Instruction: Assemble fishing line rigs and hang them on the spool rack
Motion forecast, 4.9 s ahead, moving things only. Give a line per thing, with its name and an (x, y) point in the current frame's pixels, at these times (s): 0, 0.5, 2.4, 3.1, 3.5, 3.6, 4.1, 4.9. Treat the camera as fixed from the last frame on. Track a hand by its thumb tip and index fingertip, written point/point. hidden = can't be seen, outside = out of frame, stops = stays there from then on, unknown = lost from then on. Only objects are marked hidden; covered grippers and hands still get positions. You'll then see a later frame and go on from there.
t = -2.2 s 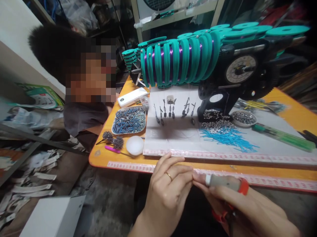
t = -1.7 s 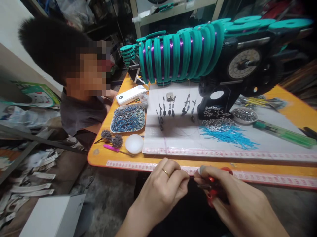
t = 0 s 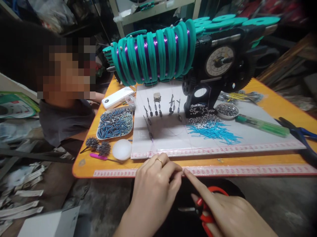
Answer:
red-handled scissors: (204, 209) (203, 211) (217, 201) (212, 192) (213, 203) (208, 200) (199, 207) (206, 199)
left hand: (177, 171)/(180, 175) (177, 170)/(181, 175) (178, 172)/(182, 178) (176, 171)/(181, 177) (176, 170)/(181, 176) (176, 171)/(182, 176) (173, 172)/(180, 173) (165, 172)/(171, 175)
right hand: (212, 206)/(187, 173) (206, 205)/(190, 172) (206, 191)/(196, 172) (213, 188)/(196, 176) (216, 200)/(193, 173) (210, 196)/(190, 171) (208, 200)/(188, 175) unknown

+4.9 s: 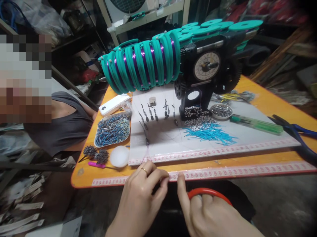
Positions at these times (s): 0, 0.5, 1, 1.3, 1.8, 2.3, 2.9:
red-handled scissors: (205, 203) (208, 198) (211, 196) (211, 196) (206, 195) stops
left hand: (163, 177)/(169, 180) (167, 176)/(173, 179) (169, 176)/(174, 172) (167, 176)/(174, 179) (165, 176)/(171, 179) stops

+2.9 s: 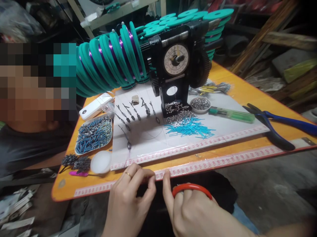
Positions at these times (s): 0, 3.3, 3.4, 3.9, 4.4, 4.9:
red-handled scissors: (184, 191) hidden (183, 213) (178, 214) (176, 222) (186, 210)
small grey tube with white tip: hidden hidden (175, 206) (168, 200) hidden hidden
left hand: (149, 177)/(153, 181) (130, 190)/(144, 178) (137, 188)/(147, 178) (141, 187)/(145, 182) (144, 192)/(147, 197) (153, 195)/(158, 193)

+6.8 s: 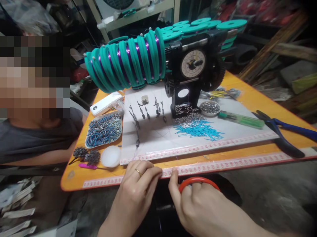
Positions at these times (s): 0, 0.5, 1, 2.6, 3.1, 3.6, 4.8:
red-handled scissors: (189, 186) (192, 187) (193, 188) (188, 217) (221, 216) (270, 213) (210, 206)
left hand: (155, 173)/(163, 173) (158, 173)/(163, 175) (159, 171)/(162, 176) (160, 188)/(165, 195) (179, 172)/(185, 170) (196, 163)/(200, 165) (168, 172)/(172, 178)
right hand: (188, 197)/(174, 173) (191, 196)/(174, 173) (195, 197)/(175, 173) (161, 213)/(173, 219) unknown

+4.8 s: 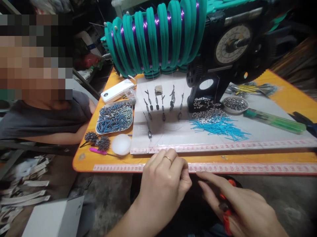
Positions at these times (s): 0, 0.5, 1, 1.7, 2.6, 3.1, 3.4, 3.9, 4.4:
red-handled scissors: (225, 208) (210, 206) (219, 193) (221, 190) (221, 191) (221, 192) (218, 192) (215, 203) hidden
left hand: (180, 167)/(184, 173) (179, 167)/(182, 170) (174, 169)/(178, 171) (173, 167)/(178, 172) (173, 168)/(179, 171) (170, 168)/(175, 173) (169, 167)/(173, 173) (168, 167)/(172, 173) (174, 183)/(181, 189)
right hand: (207, 190)/(199, 174) (201, 195)/(190, 169) (222, 200)/(193, 170) (223, 198)/(196, 168) unknown

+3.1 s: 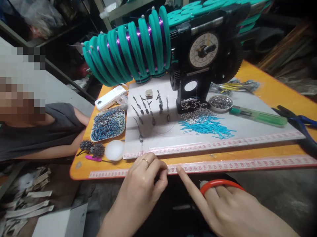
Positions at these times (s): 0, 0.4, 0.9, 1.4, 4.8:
red-handled scissors: (208, 191) (205, 191) (203, 202) hidden (226, 210)
left hand: (161, 171)/(165, 175) (160, 169)/(164, 175) (159, 169)/(163, 176) (162, 185)/(167, 191) (185, 196)/(190, 191)

